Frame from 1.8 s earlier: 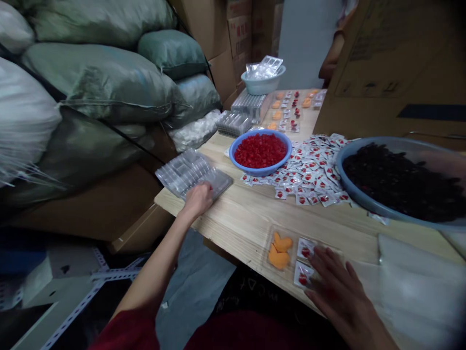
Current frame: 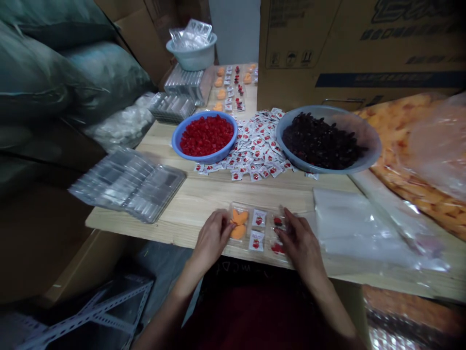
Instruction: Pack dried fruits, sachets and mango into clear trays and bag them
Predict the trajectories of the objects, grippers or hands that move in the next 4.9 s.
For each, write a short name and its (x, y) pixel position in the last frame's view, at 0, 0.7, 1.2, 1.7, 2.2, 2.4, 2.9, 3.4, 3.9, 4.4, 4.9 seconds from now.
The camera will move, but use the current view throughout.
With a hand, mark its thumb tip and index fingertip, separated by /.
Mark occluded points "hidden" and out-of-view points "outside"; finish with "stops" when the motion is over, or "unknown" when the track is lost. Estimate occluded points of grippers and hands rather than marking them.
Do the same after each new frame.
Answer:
clear tray filled with mango, sachets and fruit: (258, 230) (265, 241) (238, 213) (243, 215) (264, 221) (265, 225) (275, 241) (277, 251) (282, 258) stops
clear plastic tray lid: (258, 229) (268, 240) (241, 212) (245, 215) (267, 221) (268, 225) (279, 241) (280, 251) (286, 259) stops
clear plastic bag: hidden hidden (339, 233) (336, 234) (334, 236) (333, 241) (340, 240) (337, 244) (329, 254) (322, 257) (306, 262)
left hand: (233, 225)/(232, 224) (243, 239)/(243, 229) (225, 223)/(222, 217) (231, 226)/(228, 218) (251, 229)/(249, 221) (249, 231)/(247, 225) (261, 247)/(255, 233) (259, 255)/(255, 241) (267, 255)/(267, 246) stops
right hand: (279, 228)/(285, 208) (301, 233)/(298, 214) (315, 247)/(307, 243) (307, 235)/(316, 246) (305, 240)/(311, 249) (308, 237)/(313, 252) (322, 234)/(316, 237) (321, 238)/(314, 240) (314, 241)/(313, 238) (324, 238)/(317, 242) (325, 246)/(320, 245)

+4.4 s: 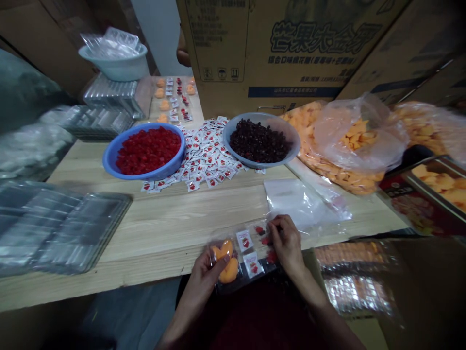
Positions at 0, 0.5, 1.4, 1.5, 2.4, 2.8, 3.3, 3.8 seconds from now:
clear tray filled with mango, sachets and fruit: (248, 254) (247, 255) (251, 239) (253, 239) (243, 224) (241, 223) (383, 264) (398, 316)
clear plastic tray lid: (248, 253) (247, 254) (251, 238) (253, 238) (243, 223) (241, 222) (383, 262) (399, 314)
clear plastic bag: (277, 239) (267, 249) (260, 233) (262, 233) (248, 221) (245, 221) (368, 263) (379, 305)
left hand: (230, 255)/(231, 247) (230, 258)/(229, 246) (235, 246)/(234, 236) (237, 246)/(236, 237) (226, 251)/(218, 245) (214, 255)/(214, 248) (225, 237)/(218, 225) (303, 297)/(300, 282)
right hand: (275, 223)/(271, 228) (278, 229)/(275, 230) (269, 241)/(267, 237) (272, 241)/(271, 236) (224, 272)/(216, 278) (229, 268)/(217, 245) outside/(456, 270) outside

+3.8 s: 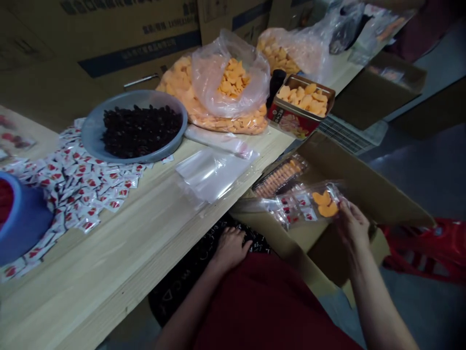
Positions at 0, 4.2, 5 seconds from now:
left hand: (252, 238)/(249, 229) (254, 207)/(250, 209) (181, 165)/(184, 168)
right hand: (341, 204)/(342, 201) (321, 226)/(317, 228) (222, 148)/(221, 135)

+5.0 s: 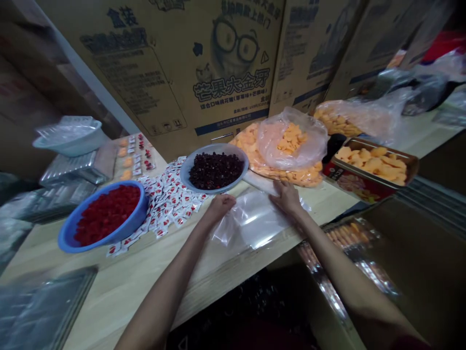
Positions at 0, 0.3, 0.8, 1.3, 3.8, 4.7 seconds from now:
stack of clear plastic bags: (258, 218) (263, 217) (260, 220) (262, 221) (246, 219) (246, 219)
clear compartment tray: hidden hidden hidden hidden outside (186, 272)
left hand: (236, 203)/(237, 205) (238, 199)/(241, 200) (240, 198)/(240, 198) (259, 216)/(259, 203) outside (92, 244)/(86, 236)

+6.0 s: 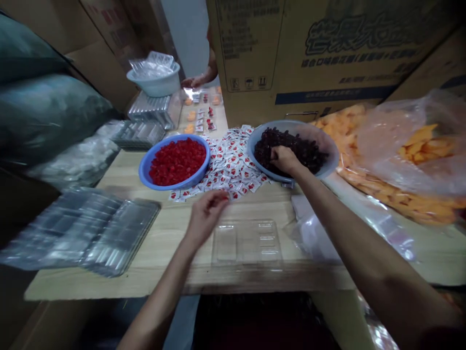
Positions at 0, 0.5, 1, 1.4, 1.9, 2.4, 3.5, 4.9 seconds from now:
red dried fruit piece: (224, 198) (264, 229) (257, 224) stops
dark dried fruit piece: (272, 159) (286, 189) (268, 220) (264, 225) stops
red dried fruit piece: hidden hidden hidden (185, 173) (259, 228) (259, 241) stops
dark dried fruit piece: hidden hidden hidden hidden (288, 157) (267, 238) hidden (265, 240)
left hand: (225, 202)/(226, 198) (262, 229)/(266, 225) (187, 176)/(183, 176) (187, 173)/(183, 171) (251, 225)/(253, 225) (209, 201)/(212, 197) (186, 178)/(188, 177) (214, 198)/(217, 196)
right hand: (274, 164)/(271, 162) (285, 185)/(286, 185) (270, 221)/(262, 218) (287, 171)/(284, 167) (290, 162)/(286, 162) (267, 239)/(262, 243) (242, 196)/(236, 192) (280, 256)/(271, 251)

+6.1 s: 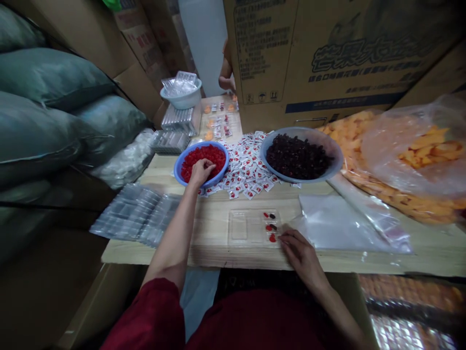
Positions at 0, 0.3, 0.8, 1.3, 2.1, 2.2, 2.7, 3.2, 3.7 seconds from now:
red dried fruit piece: (215, 165) (216, 161) (280, 235) (277, 238) (277, 238) (277, 238) (277, 238) hidden hidden
small white and red sachet: hidden hidden hidden (239, 195) (255, 217) stops
small white and red sachet: hidden hidden hidden hidden hidden hidden (251, 192) (254, 229) (252, 233)
left hand: (215, 167)/(214, 168) (216, 163)/(216, 162) (281, 237)/(282, 243) (241, 201)/(242, 198) (255, 215)/(257, 212) (253, 208)/(254, 205) (254, 198)/(253, 197) (255, 235)/(257, 222) (251, 234)/(251, 225)
right hand: (283, 243)/(277, 240) (289, 241)/(282, 239) (287, 241)/(281, 238) (283, 236)/(278, 233) (258, 194)/(253, 192) (260, 194)/(256, 192) (279, 221)/(273, 220) (266, 242)/(257, 235) (259, 240)/(254, 234)

